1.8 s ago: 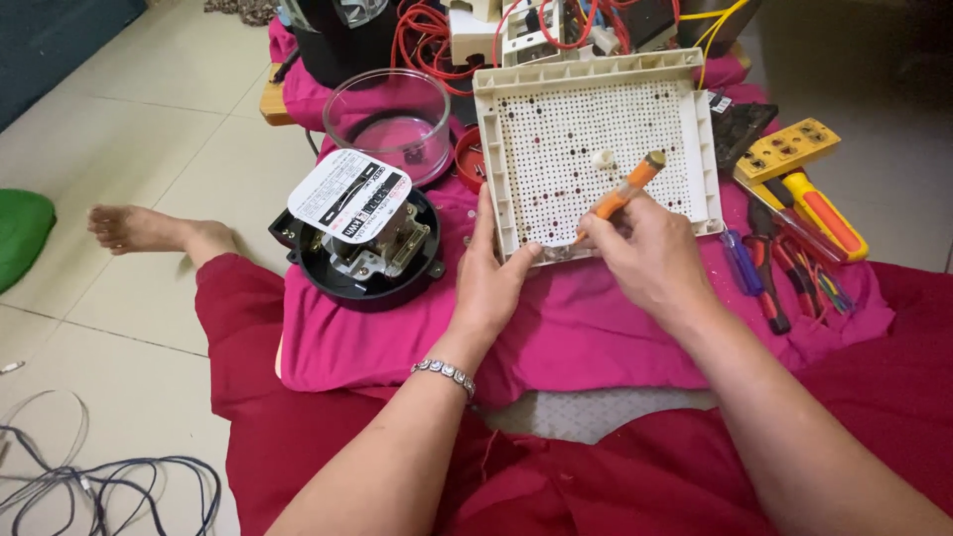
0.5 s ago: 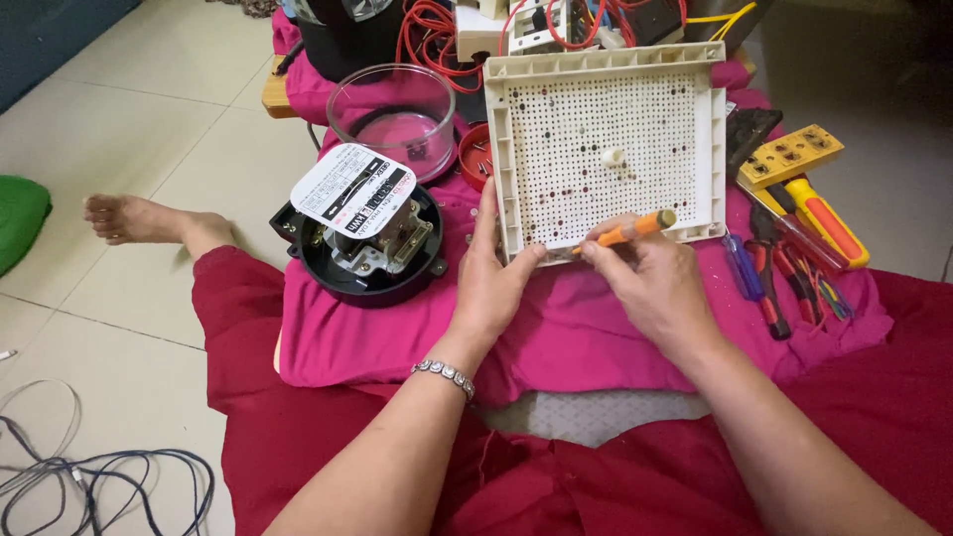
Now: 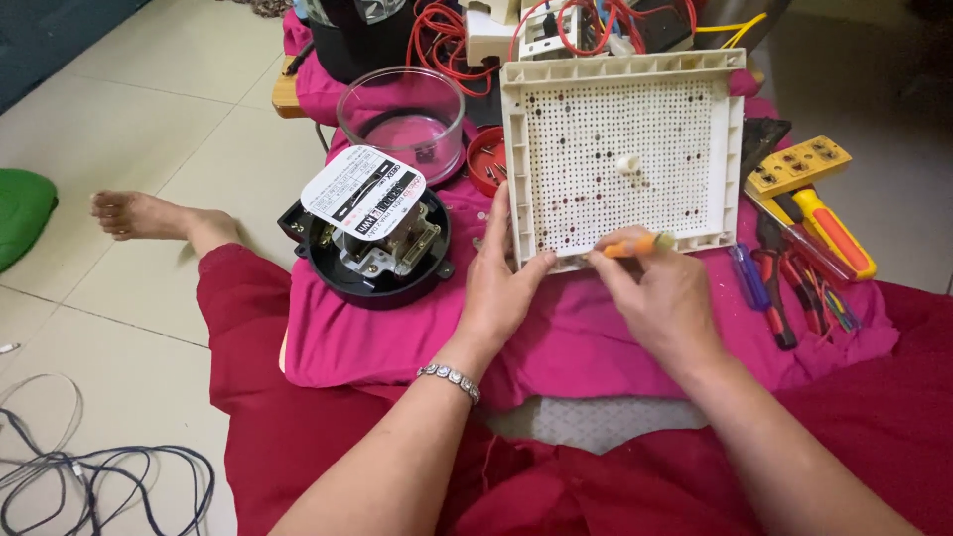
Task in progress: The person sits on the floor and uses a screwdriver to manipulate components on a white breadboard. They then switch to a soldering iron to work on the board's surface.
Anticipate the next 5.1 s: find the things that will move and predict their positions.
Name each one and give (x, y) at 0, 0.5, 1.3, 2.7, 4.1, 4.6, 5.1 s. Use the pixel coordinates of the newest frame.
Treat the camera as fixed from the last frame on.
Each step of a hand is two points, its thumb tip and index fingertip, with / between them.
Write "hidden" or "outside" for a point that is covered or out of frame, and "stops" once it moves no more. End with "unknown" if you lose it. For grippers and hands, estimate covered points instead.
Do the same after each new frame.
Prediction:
left hand: (555, 259)/(502, 180) (541, 248)/(505, 200) stops

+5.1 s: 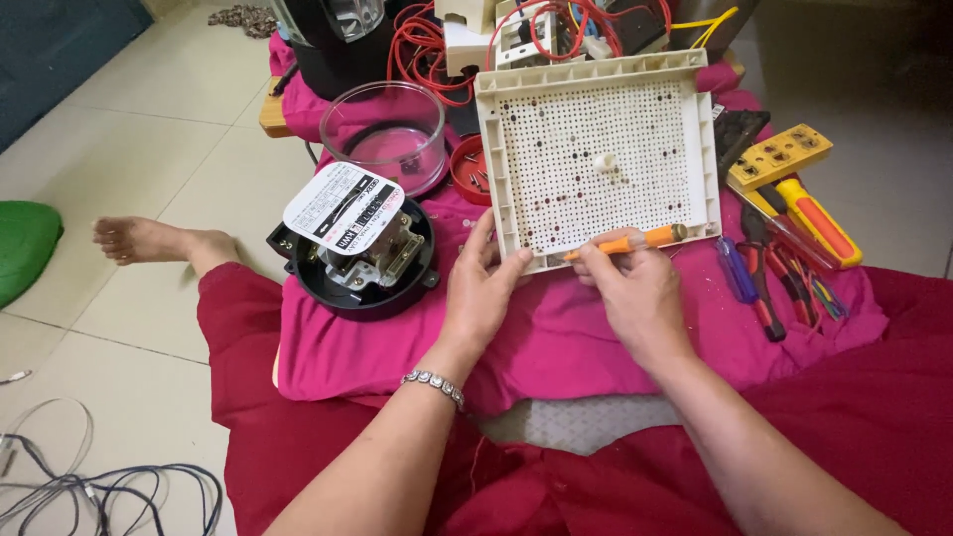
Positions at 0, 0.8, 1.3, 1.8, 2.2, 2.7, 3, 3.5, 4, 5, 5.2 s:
orange tester screwdriver: (627, 244) (614, 246) (628, 235) (614, 239) (632, 234) (615, 236) (613, 243) (610, 238) (635, 232) (598, 249) (609, 235)
left hand: (522, 254)/(487, 210) (500, 236)/(483, 203) (498, 234)/(480, 206) (497, 233)/(482, 204) (498, 233)/(486, 207) (495, 232)/(483, 211) (495, 231)/(481, 209) (498, 232)/(483, 207) (496, 233)/(481, 203) stops
right hand: (588, 251)/(587, 249) (578, 252)/(577, 252) (587, 241)/(588, 241) (583, 253)/(581, 251) (596, 243)/(595, 240) (580, 249)/(576, 250) (575, 248)/(572, 247) (570, 246)/(569, 244) (592, 243)/(590, 240) (569, 258)/(573, 259) (584, 256)/(586, 258)

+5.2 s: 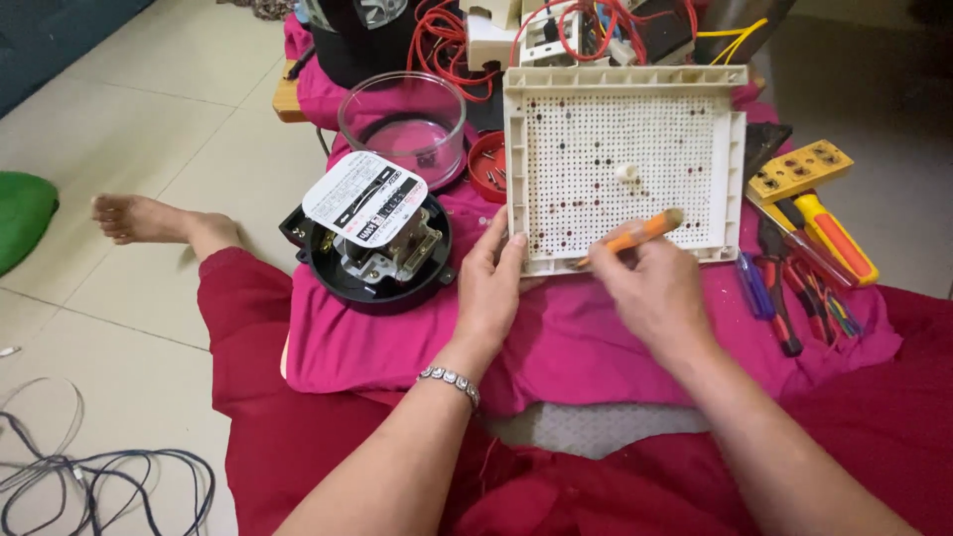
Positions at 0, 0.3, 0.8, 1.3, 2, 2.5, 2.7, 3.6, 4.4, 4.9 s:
orange tester screwdriver: (630, 238) (610, 242) (608, 247) (653, 247) (665, 227) (620, 229) (631, 233) (685, 229) (683, 226) (660, 250)
left hand: (511, 236)/(498, 204) (517, 232)/(505, 198) (516, 232)/(502, 201) (511, 230)/(501, 222) (550, 248)/(526, 262) (543, 243)/(538, 240) (546, 243)/(536, 236) (543, 250)/(539, 242) (548, 249)/(541, 238) (555, 252)/(538, 241)
right hand: (603, 258)/(603, 260) (583, 253)/(589, 255) (582, 255)/(589, 257) (617, 240)/(611, 246) (621, 225)/(621, 224) (592, 244)/(593, 241) (591, 247)/(592, 244) (644, 241)/(641, 242) (646, 234)/(649, 232) (620, 254)/(625, 252)

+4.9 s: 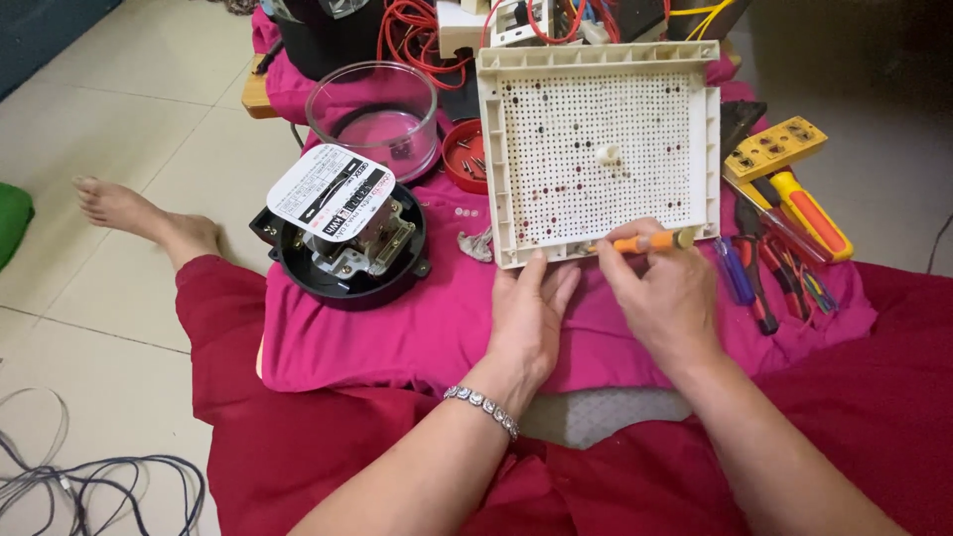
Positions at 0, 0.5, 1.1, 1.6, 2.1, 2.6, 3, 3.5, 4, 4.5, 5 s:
orange tester screwdriver: (643, 243) (643, 269) (640, 259) (644, 255) (634, 255) (641, 252) (641, 258) (645, 257) (647, 260) (643, 261) (657, 256)
right hand: (604, 248)/(608, 246) (598, 266)/(605, 263) (603, 258)/(608, 258) (606, 258)/(610, 253) (600, 254)/(607, 252) (603, 256)/(605, 252) (601, 263)/(602, 259) (596, 257)/(601, 260) (600, 262)/(604, 265) (596, 259)/(601, 262) (614, 256)/(619, 261)

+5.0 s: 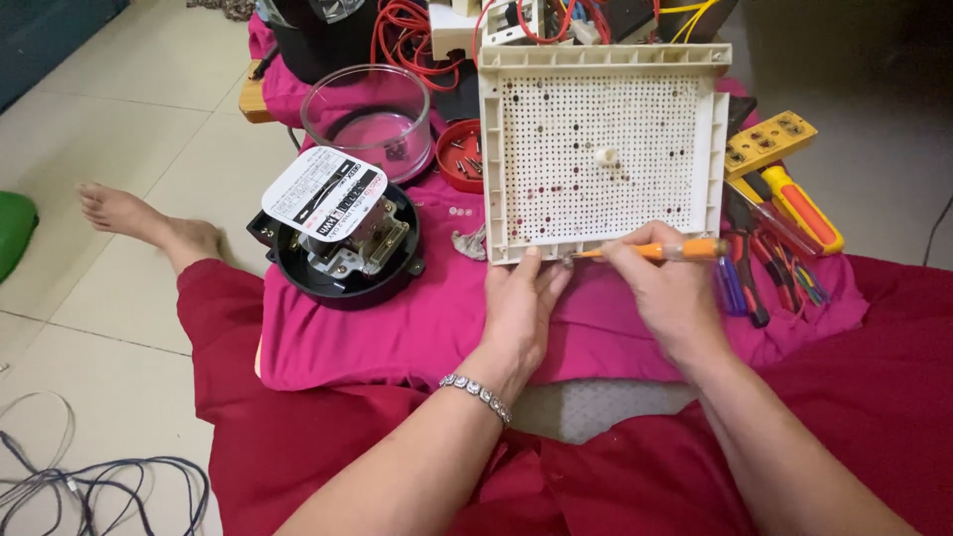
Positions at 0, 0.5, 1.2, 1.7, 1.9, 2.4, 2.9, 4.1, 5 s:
white perforated plastic board: (603, 152) (599, 147) (589, 163) (585, 161) (584, 162) (588, 157) (605, 147) (619, 147) (615, 147)
orange tester screwdriver: (652, 250) (639, 255) (655, 247) (631, 256) (645, 253) (636, 243) (643, 213) (630, 284) (636, 282)
right hand: (609, 251)/(615, 255) (600, 256)/(603, 256) (608, 247)/(612, 247) (587, 262)/(588, 253) (601, 258)/(606, 252) (598, 248)/(600, 243) (610, 237)/(606, 233) (599, 272)/(604, 267) (599, 272)/(600, 268)

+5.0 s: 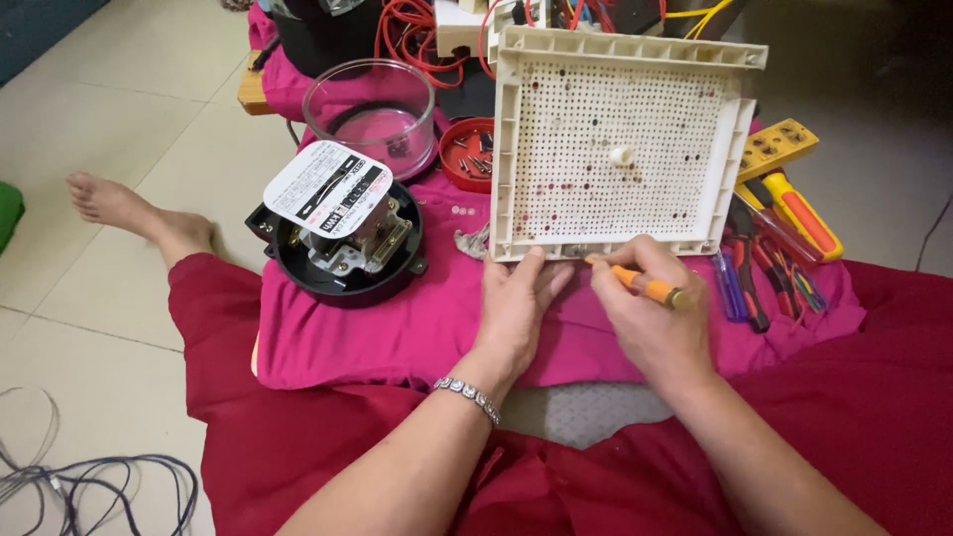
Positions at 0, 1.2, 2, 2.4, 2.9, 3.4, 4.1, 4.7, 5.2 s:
white perforated plastic board: (621, 147) (627, 149) (627, 145) (625, 145) (615, 153) (607, 160) (608, 171) (618, 168) (618, 169)
orange tester screwdriver: (639, 283) (625, 277) (624, 286) (629, 274) (651, 265) (643, 260) stops
right hand: (602, 271)/(604, 268) (591, 271)/(594, 268) (593, 271)/(601, 267) (598, 265)/(603, 263) (597, 258)/(602, 264) (594, 254)/(601, 256) (589, 253)/(592, 253) (591, 258)/(595, 258) (592, 258)/(596, 259)

